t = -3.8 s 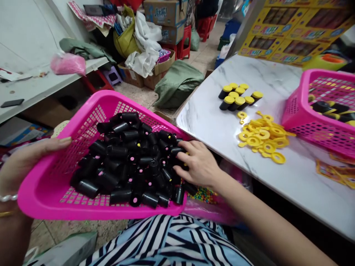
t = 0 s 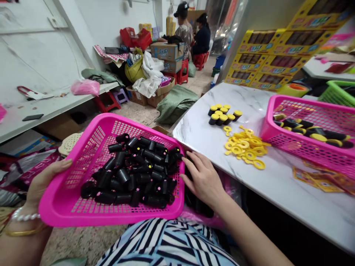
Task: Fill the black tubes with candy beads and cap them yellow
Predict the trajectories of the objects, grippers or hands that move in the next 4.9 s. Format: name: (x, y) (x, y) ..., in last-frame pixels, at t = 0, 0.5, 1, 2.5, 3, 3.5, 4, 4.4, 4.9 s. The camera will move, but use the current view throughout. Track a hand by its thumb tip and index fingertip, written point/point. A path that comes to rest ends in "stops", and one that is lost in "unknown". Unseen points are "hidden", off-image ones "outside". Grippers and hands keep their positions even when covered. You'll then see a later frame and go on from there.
pink basket of black tubes: hidden hidden (126, 171) hidden (224, 84) (237, 93) stops
right hand: (182, 173)/(181, 159) (174, 177)/(172, 161) (170, 173)/(175, 161) (227, 197)/(221, 194) unknown

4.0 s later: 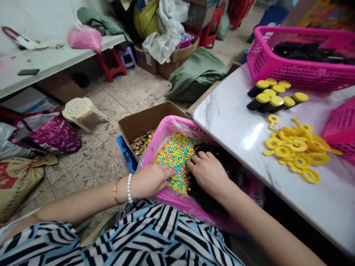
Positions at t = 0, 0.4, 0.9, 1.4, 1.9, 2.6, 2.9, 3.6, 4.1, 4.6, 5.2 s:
black tube: hidden hidden hidden hidden hidden hidden (197, 181) (248, 144) (238, 146) (244, 147) (244, 138)
left hand: (168, 182)/(173, 179) (178, 174)/(185, 165) (181, 169)/(194, 156) (198, 177)/(213, 179) (192, 177)/(192, 177) (189, 181)/(193, 184) (193, 181)/(205, 183) (245, 152)/(257, 144) (236, 149)/(250, 156) (242, 149)/(254, 148) (245, 144)/(251, 136)
right hand: (191, 167)/(191, 168) (195, 163)/(198, 165) (192, 165)/(192, 154) (259, 216)/(267, 208) (246, 211)/(243, 203) (253, 222)/(250, 212) (265, 227)/(260, 216) (302, 184)/(299, 176) (301, 178)/(302, 168) (256, 169)/(269, 151) (295, 164)/(295, 160)

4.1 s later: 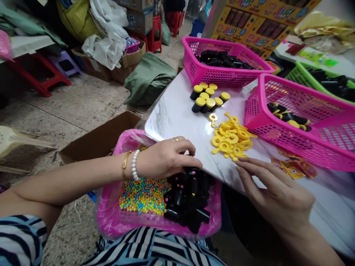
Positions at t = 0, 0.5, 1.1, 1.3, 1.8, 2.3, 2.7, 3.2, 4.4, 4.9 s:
black tube: (189, 158) (194, 156) (193, 147) (191, 151) (179, 170) (167, 188) (190, 133) (192, 135) (190, 137) (191, 140)
yellow ring cap: hidden hidden (224, 159) (228, 155) (220, 162) (223, 158) (219, 141) (195, 134) (194, 136) (196, 140)
left hand: (187, 162)/(200, 165) (193, 158)/(202, 155) (194, 154)/(197, 144) (193, 157)/(197, 148) (159, 195)/(158, 194) (164, 192)/(174, 189) (190, 140)/(193, 132) (190, 143)/(196, 137) (199, 142)/(200, 133) (196, 148)/(197, 149)
right hand: (239, 171)/(237, 163) (210, 171)/(214, 153) (233, 160)/(231, 156) (237, 150)/(236, 149) (224, 155)/(227, 154) (226, 154)/(230, 151) (225, 134)/(223, 136) (196, 125)/(199, 132) (197, 128)/(198, 130) (211, 127)/(200, 131)

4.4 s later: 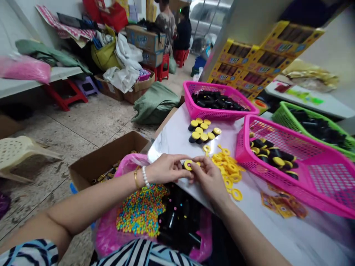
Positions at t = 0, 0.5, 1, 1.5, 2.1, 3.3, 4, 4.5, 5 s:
black tube: (185, 166) (186, 168) (186, 172) (271, 154) hidden hidden hidden hidden hidden
yellow ring cap: (189, 165) (190, 169) (190, 172) (280, 152) hidden hidden hidden hidden hidden
yellow ring cap: hidden hidden hidden hidden hidden (241, 191) (222, 190) stops
left hand: (192, 171)/(194, 162) (190, 177)/(191, 177) (188, 178)/(189, 178) (167, 181)/(172, 175) (195, 142)/(194, 135) (207, 161)/(205, 152) (169, 202)/(174, 192) (163, 208)/(173, 202) (156, 210)/(159, 208)
right hand: (191, 160)/(192, 159) (201, 161)/(194, 161) (192, 168)/(190, 168) (267, 147)/(290, 144) (207, 164)/(211, 164) (245, 179)/(247, 179) (221, 190)/(223, 188) (223, 193)/(224, 189) (222, 193)/(224, 187)

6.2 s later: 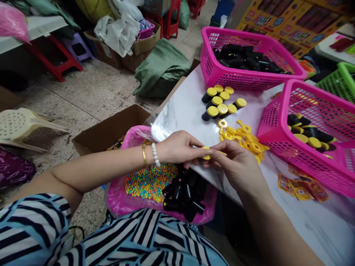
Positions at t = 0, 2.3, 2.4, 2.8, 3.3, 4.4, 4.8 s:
black tube: hidden hidden hidden hidden (162, 182) (199, 147) (199, 149)
yellow ring cap: hidden hidden hidden hidden hidden (227, 148) (207, 148)
left hand: (213, 154)/(209, 161) (179, 197)/(181, 179) (183, 203)/(183, 181) (166, 181)/(165, 178) (160, 191)/(169, 183) (201, 156)/(209, 143) (202, 160)/(205, 149)

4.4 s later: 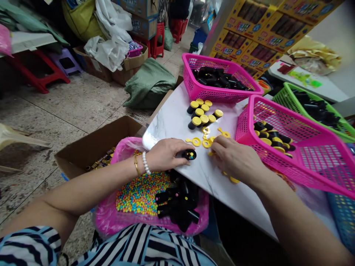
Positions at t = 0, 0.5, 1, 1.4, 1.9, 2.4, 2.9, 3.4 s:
black tube: (188, 154) (188, 156) (186, 156) (190, 158) (191, 160) (191, 159) (191, 161) (194, 161)
yellow ring cap: (212, 154) (195, 154) (193, 156) (194, 158) (197, 161) (196, 158) (196, 160) (198, 160)
left hand: (190, 163)/(196, 150) (192, 166)/(193, 156) (191, 163)/(193, 159) (195, 153)/(194, 161) (193, 166)/(195, 162) (200, 166)/(196, 164) (199, 167)/(201, 155) (197, 165)/(200, 163)
right hand: (216, 154)/(216, 153) (195, 153)/(193, 151) (193, 152)/(195, 151) (194, 153)/(197, 153) (198, 153)/(202, 154) (198, 152)/(201, 156) (201, 151)/(201, 153) (196, 156)/(204, 154)

